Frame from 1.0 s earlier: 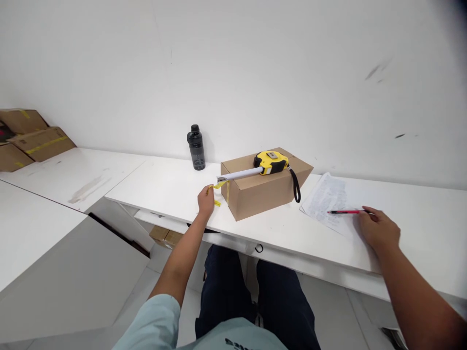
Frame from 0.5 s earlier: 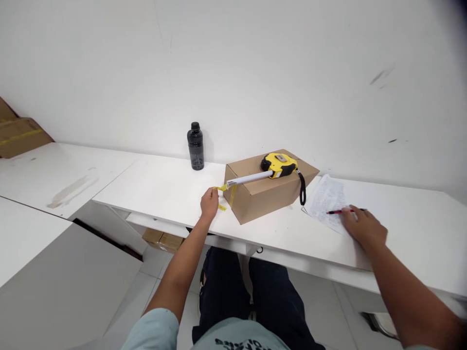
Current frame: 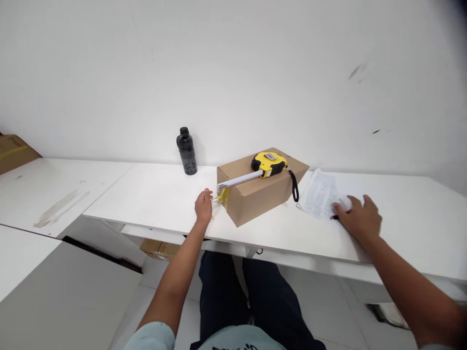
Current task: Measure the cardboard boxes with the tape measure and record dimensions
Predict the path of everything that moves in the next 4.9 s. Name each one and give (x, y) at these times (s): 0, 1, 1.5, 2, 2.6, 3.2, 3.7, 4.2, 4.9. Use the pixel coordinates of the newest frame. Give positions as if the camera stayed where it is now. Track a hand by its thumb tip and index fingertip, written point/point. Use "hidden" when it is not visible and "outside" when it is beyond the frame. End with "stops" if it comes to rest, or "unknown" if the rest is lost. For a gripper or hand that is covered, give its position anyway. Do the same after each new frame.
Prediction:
yellow and black tape measure: (269, 163) (261, 164) (274, 164) (281, 164) (298, 157) (324, 149) (329, 147) (315, 146) (312, 148)
red and black pen: (337, 217) (351, 210) stops
right hand: (338, 203)/(344, 201) (260, 155)/(258, 156) (275, 155)/(274, 148) (288, 150)/(280, 150) (319, 140)/(298, 144) (355, 128)/(332, 133) (369, 126)/(345, 134) (340, 126)/(320, 132) (336, 129)/(322, 132)

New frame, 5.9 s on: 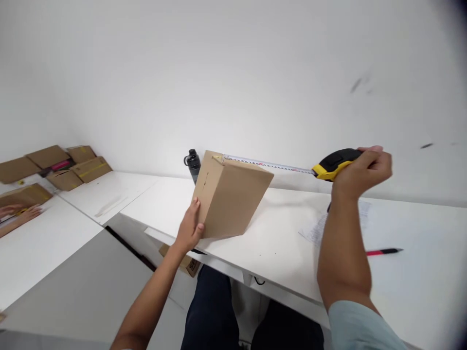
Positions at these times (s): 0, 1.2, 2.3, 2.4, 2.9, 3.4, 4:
brown cardboard box with yellow tape: (230, 194) (252, 201) (259, 205) stops
yellow and black tape measure: (337, 165) (359, 165) (382, 169) (380, 169) (378, 166) (369, 165) (331, 163)
left hand: (203, 224)/(199, 200) (228, 190)/(219, 171) (227, 204)/(214, 172) (228, 204)/(214, 171) (228, 201)/(218, 180) stops
right hand: (386, 146)/(356, 153) (401, 146)/(378, 150) (441, 146)/(406, 144) (438, 147)/(405, 144) (441, 146)/(401, 144) (435, 146)/(397, 142) (369, 146)/(353, 146)

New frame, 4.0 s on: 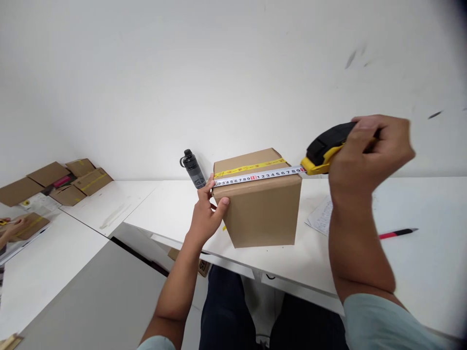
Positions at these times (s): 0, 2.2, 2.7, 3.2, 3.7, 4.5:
yellow and black tape measure: (330, 149) (206, 246) (272, 257) (278, 247) (284, 250) (282, 249)
red and black pen: (395, 233) (395, 233) (386, 231) (373, 226) (396, 247) (388, 242)
left hand: (227, 198)/(214, 183) (243, 255)/(206, 222) (263, 259)/(247, 240) (277, 249)/(262, 232) (289, 257)/(275, 234) (288, 264)/(279, 240)
right hand: (370, 125)/(352, 126) (192, 238)/(191, 225) (412, 222)/(395, 208) (398, 230)/(386, 228) (365, 220)/(370, 229) (357, 225)/(368, 247)

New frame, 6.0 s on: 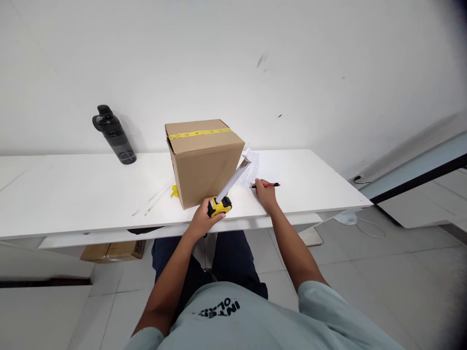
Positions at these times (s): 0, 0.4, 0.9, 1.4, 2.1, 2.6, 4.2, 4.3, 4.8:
red and black pen: (266, 185) (265, 185) (266, 185) (267, 185) (268, 184) (269, 185) (266, 186) (260, 186) (245, 185)
left hand: (224, 214)/(216, 200) (224, 214)/(215, 200) (224, 214)/(216, 200) (224, 214)/(215, 201) (224, 214)/(216, 201) (224, 214)/(215, 201) (223, 214)/(214, 201) (223, 214)/(214, 201) (226, 204)/(214, 190)
right hand: (255, 178)/(253, 187) (255, 179)/(253, 187) (256, 179)/(254, 187) (257, 179)/(255, 187) (259, 180)/(256, 187) (259, 178)/(256, 187) (255, 178)/(254, 185) (253, 181)/(254, 181) (248, 185)/(246, 178)

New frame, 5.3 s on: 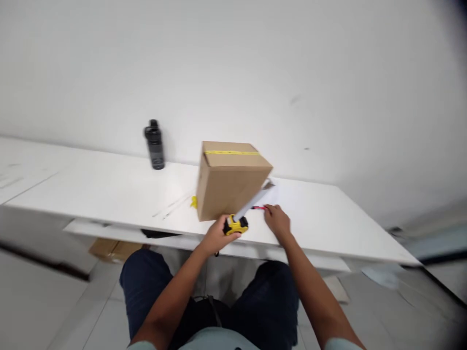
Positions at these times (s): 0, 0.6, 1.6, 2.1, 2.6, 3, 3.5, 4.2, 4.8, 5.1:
yellow and black tape measure: (236, 226) (233, 230) (263, 243) (315, 163) (276, 151) (275, 149) (275, 146) (283, 148) stops
left hand: (237, 233)/(226, 217) (235, 239)/(233, 224) (266, 258)/(258, 228) (213, 186)/(181, 151) (208, 102)/(212, 122) (229, 138)/(221, 152) (241, 143)/(221, 144) (229, 151)/(223, 146) (221, 144)/(220, 144) (225, 149)/(222, 150)

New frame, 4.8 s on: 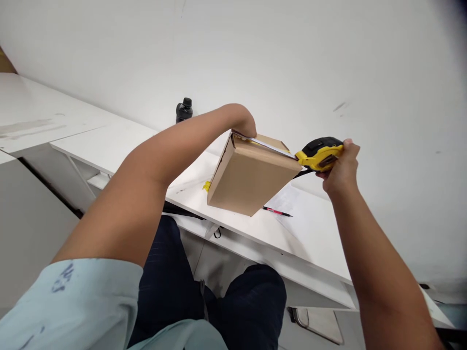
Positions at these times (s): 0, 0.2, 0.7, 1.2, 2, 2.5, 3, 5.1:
brown cardboard box with yellow tape: (250, 175) (250, 175) (251, 175) (253, 175) (250, 175) (240, 175) (229, 176) (234, 179)
yellow and black tape measure: (321, 155) (320, 152) (322, 152) (322, 150) (320, 142) (297, 141) (281, 137) (338, 135)
left hand: (254, 131)/(253, 131) (258, 136)/(253, 138) (259, 138)/(252, 133) (269, 138)/(257, 127) (260, 134)/(249, 129) unknown
right hand: (345, 140)/(329, 147) (346, 138)/(335, 146) (347, 138)/(335, 145) (347, 136)/(331, 143) (351, 125)/(334, 132) (321, 127)/(308, 138) (302, 121)/(289, 133) (378, 112)/(370, 132)

